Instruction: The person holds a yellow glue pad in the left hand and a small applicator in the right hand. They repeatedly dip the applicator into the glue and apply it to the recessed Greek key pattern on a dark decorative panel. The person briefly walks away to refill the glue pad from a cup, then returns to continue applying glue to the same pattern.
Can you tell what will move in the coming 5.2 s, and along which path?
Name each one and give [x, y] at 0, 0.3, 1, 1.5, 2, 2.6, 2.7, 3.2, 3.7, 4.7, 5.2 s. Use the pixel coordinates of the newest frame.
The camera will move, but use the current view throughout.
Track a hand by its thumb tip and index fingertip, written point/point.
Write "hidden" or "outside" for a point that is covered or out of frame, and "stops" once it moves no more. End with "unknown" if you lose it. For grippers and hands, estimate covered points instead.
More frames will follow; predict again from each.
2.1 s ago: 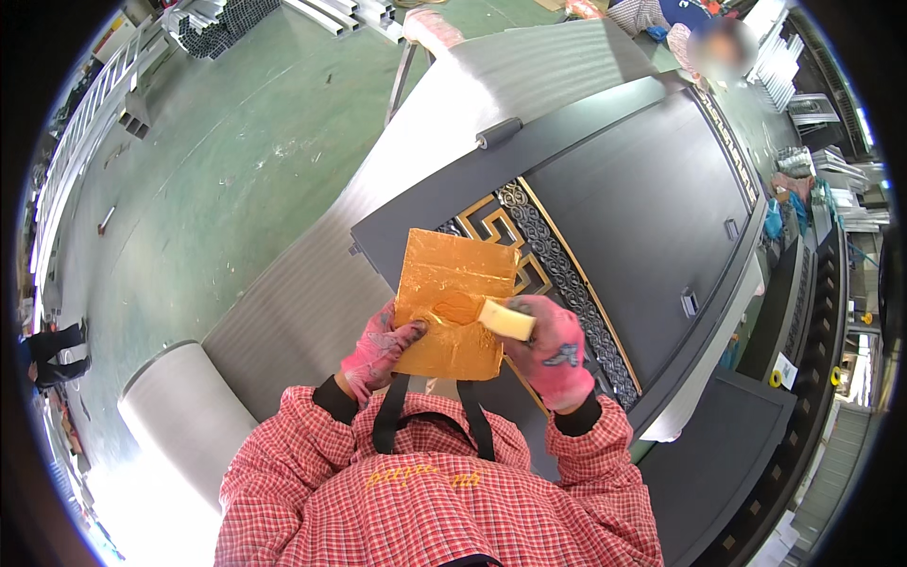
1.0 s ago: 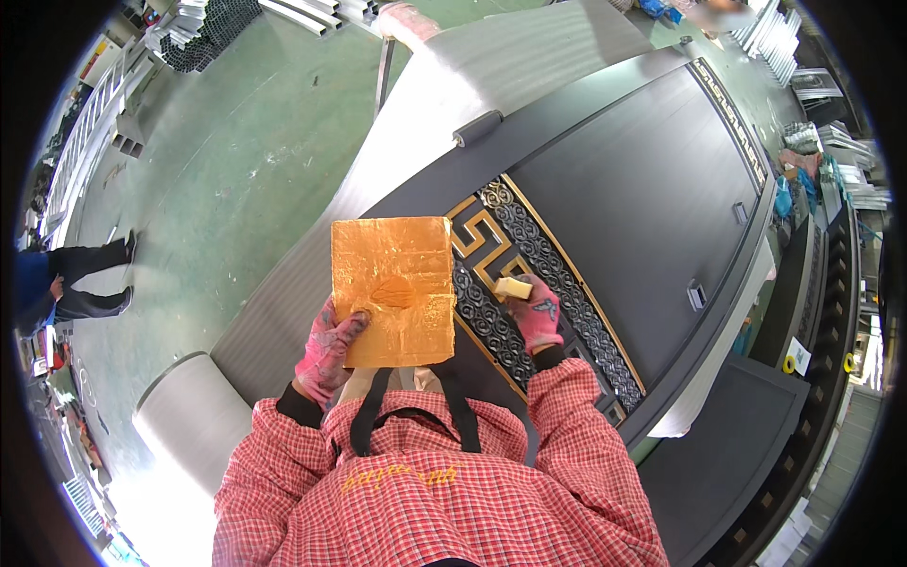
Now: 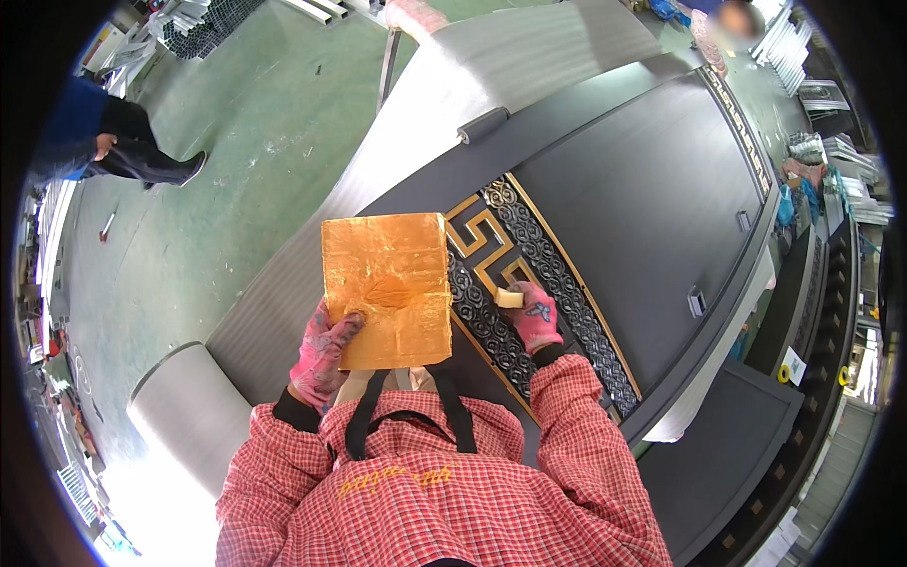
gold-coated square cardboard pad: [387, 291] [388, 292] [388, 291] [393, 293] [416, 297] [400, 295] [392, 292] [383, 287] [385, 285] [394, 291] [424, 301]
small yellow sponge applicator: [509, 298] [524, 280] [526, 290] [535, 288] [513, 301] [540, 270] [546, 268] [542, 262] [533, 262] [545, 281] [562, 293]
left hand: [350, 321]/[351, 289] [359, 320]/[358, 286] [354, 318]/[354, 287] [352, 326]/[355, 290] [384, 319]/[386, 292] [367, 320]/[368, 292] [359, 317]/[358, 289] [337, 337]/[342, 286] [343, 326]/[346, 289] [357, 320]/[357, 288] [392, 322]/[393, 295]
right hand: [510, 305]/[514, 288] [521, 285]/[533, 271] [522, 296]/[531, 282] [530, 295]/[534, 279] [498, 316]/[510, 286] [537, 272]/[547, 258] [541, 275]/[550, 261] [536, 270]/[542, 255] [531, 265]/[536, 252] [547, 282]/[547, 269] [547, 305]/[564, 285]

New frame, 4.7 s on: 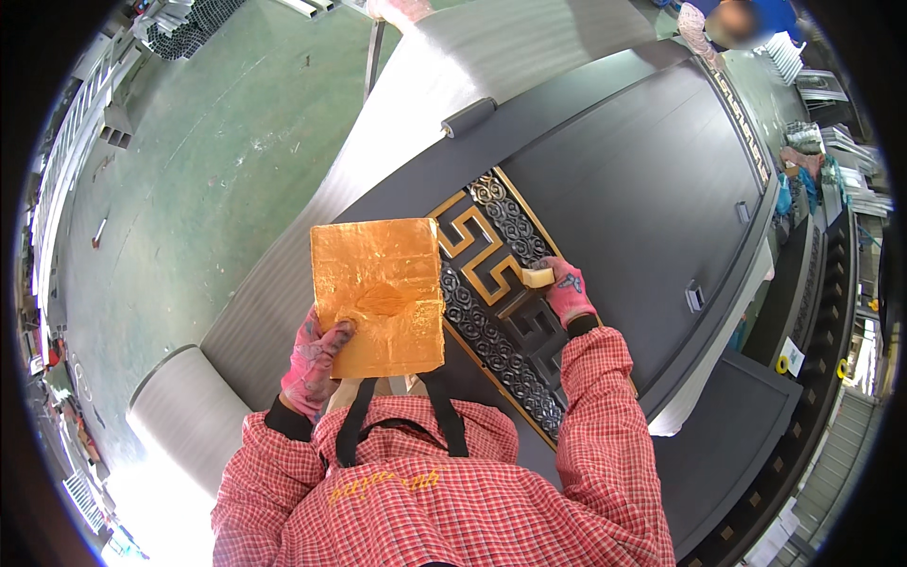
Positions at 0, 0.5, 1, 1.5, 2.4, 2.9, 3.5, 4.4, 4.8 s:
gold-coated square cardboard pad: [378, 298] [409, 308] [426, 321] [386, 312] [385, 307] [384, 306] [386, 308] [431, 323] [420, 316]
small yellow sponge applicator: [537, 278] [553, 296] [476, 349] [546, 302] [512, 323] [512, 323] [518, 316] [485, 356] [488, 358]
left hand: [340, 331]/[341, 296] [376, 331]/[378, 303] [395, 345]/[395, 314] [353, 344]/[353, 303] [350, 339]/[350, 303] [345, 344]/[348, 302] [345, 349]/[351, 302] [396, 343]/[400, 307] [383, 336]/[388, 302]
right hand: [539, 279]/[539, 265] [538, 309]/[555, 287] [479, 361]/[482, 333] [538, 306]/[548, 298] [505, 330]/[518, 319] [504, 332]/[515, 321] [509, 326]/[520, 317] [478, 368]/[494, 341] [480, 365]/[497, 348]

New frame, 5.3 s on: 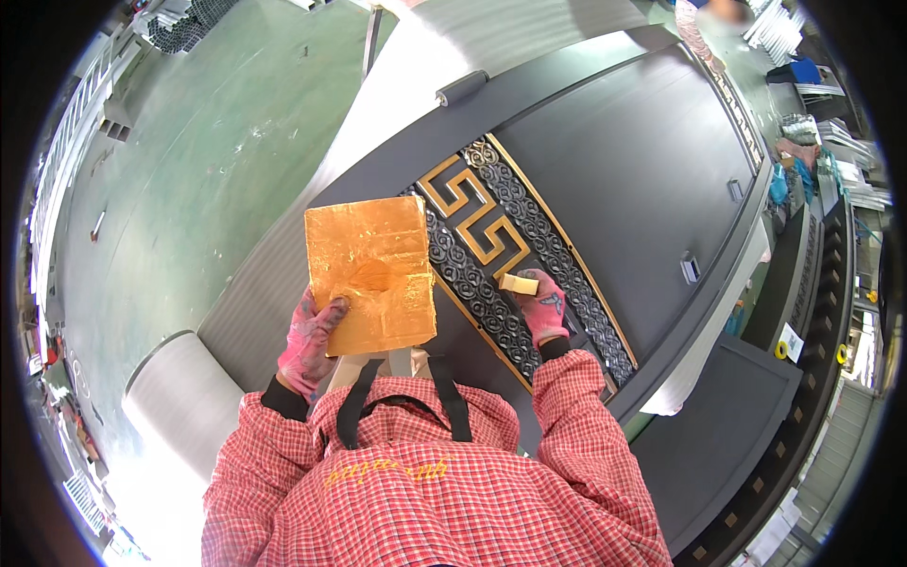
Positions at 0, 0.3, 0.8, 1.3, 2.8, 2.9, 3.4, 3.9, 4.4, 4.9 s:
gold-coated square cardboard pad: [371, 275] [372, 282] [379, 284] [377, 289] [397, 296] [405, 303] [443, 309] [418, 301] stops
small yellow sponge applicator: [519, 285] [508, 277] [519, 285] [524, 300] [550, 289] [561, 276] [505, 323] [562, 290] [538, 290] [535, 283]
left hand: [343, 303]/[341, 271] [342, 315]/[339, 286] [347, 322]/[345, 290] [348, 323]/[345, 291] [366, 330]/[362, 301] [376, 334]/[373, 301] [416, 334]/[413, 304] [380, 329]/[378, 299] stops
right hand: [515, 289]/[521, 274] [512, 278]/[512, 264] [524, 285]/[522, 272] [525, 304]/[526, 289] [550, 293]/[556, 279] [556, 285]/[567, 271] [505, 338]/[507, 309] [554, 293]/[560, 284] [538, 295]/[543, 282] [536, 289]/[542, 276]

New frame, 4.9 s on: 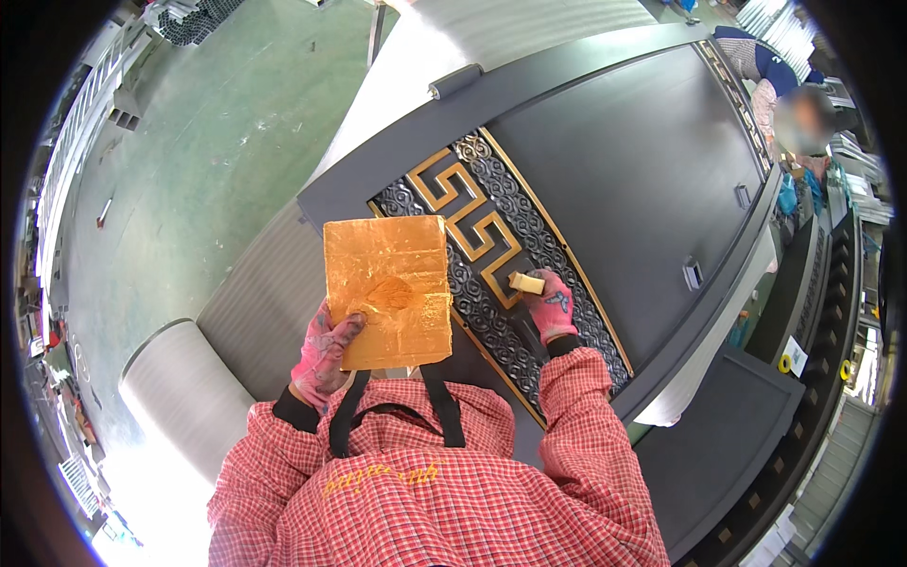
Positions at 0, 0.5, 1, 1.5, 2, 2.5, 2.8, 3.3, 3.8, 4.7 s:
gold-coated square cardboard pad: [388, 292] [385, 291] [387, 290] [392, 297] [420, 306] [386, 302] [358, 313] [369, 326] [388, 325] [385, 328]
small yellow sponge applicator: [526, 283] [524, 281] [540, 266] [554, 251] [473, 324] [571, 297] [548, 270] [542, 270] [554, 289] [537, 307]
left hand: [355, 321]/[356, 291] [352, 323]/[353, 290] [350, 323]/[349, 288] [362, 321]/[362, 295] [388, 326]/[393, 295] [352, 322]/[358, 291] [331, 340]/[332, 307] [346, 358]/[343, 323] [361, 358]/[357, 323] [357, 361]/[355, 328]
right hand: [527, 290]/[533, 276] [528, 284]/[533, 269] [536, 271]/[542, 256] [548, 257]/[557, 244] [477, 336]/[479, 310] [556, 304]/[567, 289] [546, 277]/[553, 263] [543, 270]/[547, 260] [556, 292]/[557, 280] [527, 316]/[539, 309]

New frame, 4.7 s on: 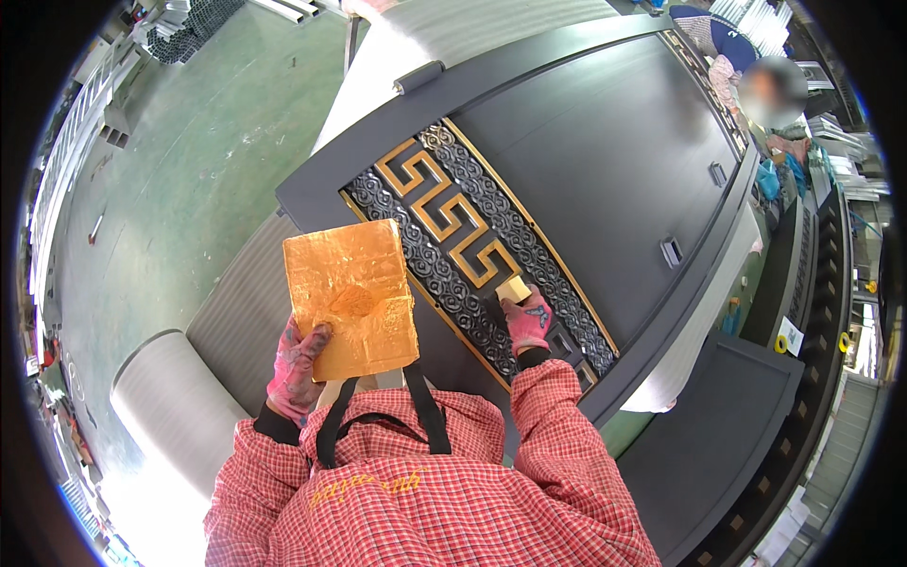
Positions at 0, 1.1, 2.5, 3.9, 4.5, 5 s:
gold-coated square cardboard pad: [351, 299] [326, 301] [368, 309] [379, 314] stops
small yellow sponge applicator: [513, 291] [541, 257] [531, 329] [537, 323] [541, 310] [532, 311]
left hand: [323, 330]/[324, 301] [303, 328]/[303, 299] [340, 335]/[340, 307] [354, 338]/[352, 312] stops
right hand: [503, 300]/[516, 292] [531, 264]/[542, 256] [529, 333]/[538, 321] [537, 328]/[540, 311] [545, 314]/[543, 298] [535, 314]/[536, 303]

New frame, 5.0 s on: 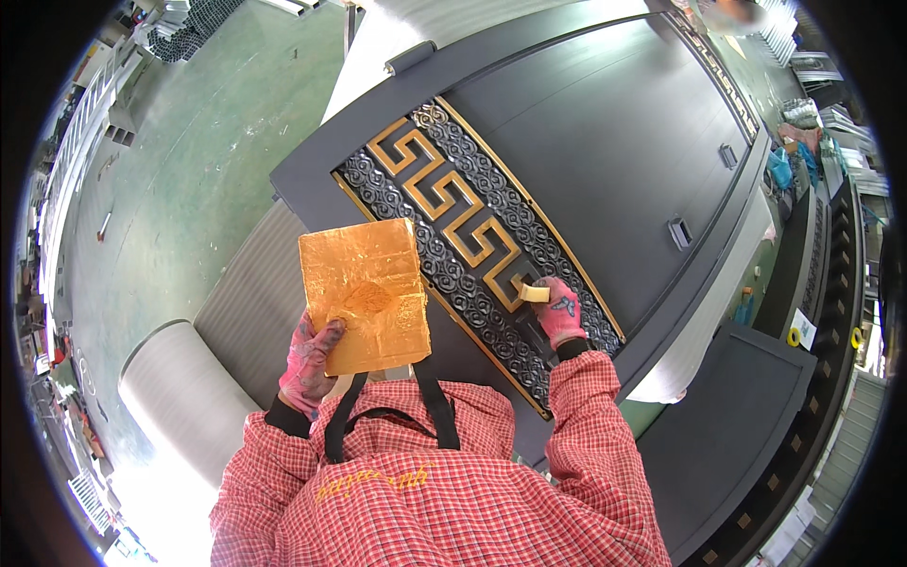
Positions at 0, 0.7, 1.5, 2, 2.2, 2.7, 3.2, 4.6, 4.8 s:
gold-coated square cardboard pad: [364, 296] [367, 298] [416, 300] [371, 296] [364, 304] [371, 320] [384, 321] stops
small yellow sponge applicator: [533, 293] [543, 265] [465, 319] [566, 289] [541, 284] [546, 260] [543, 276] [539, 317] [532, 325]
left hand: [337, 324]/[338, 295] [340, 326]/[339, 296] [382, 317]/[390, 286] [338, 317]/[343, 288] [335, 329]/[338, 296] [348, 349]/[344, 318] [362, 350]/[358, 319] stops
right hand: [536, 296]/[537, 285] [546, 268]/[547, 254] [466, 336]/[467, 304] [555, 294]/[565, 280] [539, 289]/[545, 274] [545, 266]/[550, 251] [545, 280]/[546, 265] [531, 325]/[539, 317] [528, 331]/[537, 321]

